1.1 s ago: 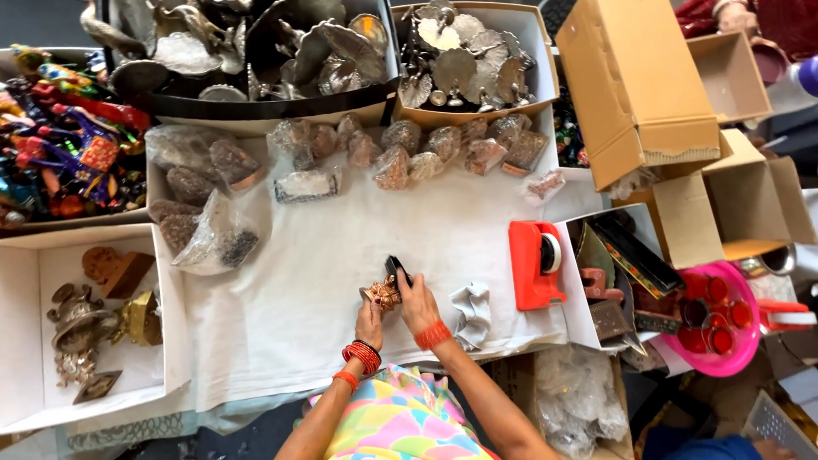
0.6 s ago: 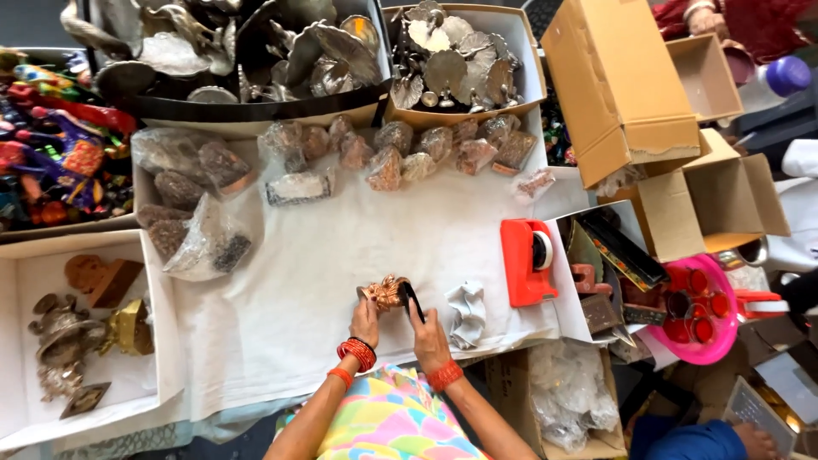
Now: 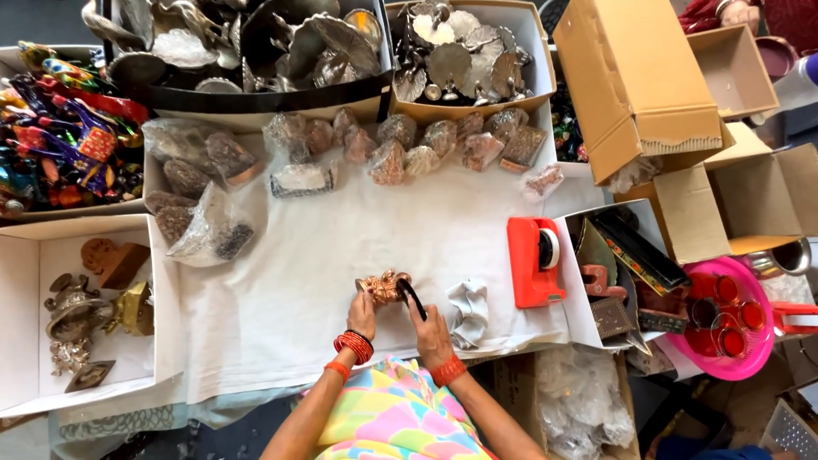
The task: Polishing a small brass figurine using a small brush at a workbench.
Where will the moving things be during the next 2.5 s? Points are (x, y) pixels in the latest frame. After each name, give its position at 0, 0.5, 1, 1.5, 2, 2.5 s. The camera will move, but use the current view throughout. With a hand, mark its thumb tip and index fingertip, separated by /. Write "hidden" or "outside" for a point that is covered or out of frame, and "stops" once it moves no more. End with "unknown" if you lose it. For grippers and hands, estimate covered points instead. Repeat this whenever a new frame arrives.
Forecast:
small black brush: (412, 296) (405, 278) (390, 255) (405, 277) (413, 293) (397, 254)
right hand: (427, 324)/(414, 295) (422, 303)/(407, 277) (405, 277)/(392, 251) (423, 302)/(406, 277) (426, 314)/(412, 292) (418, 278)/(402, 250)

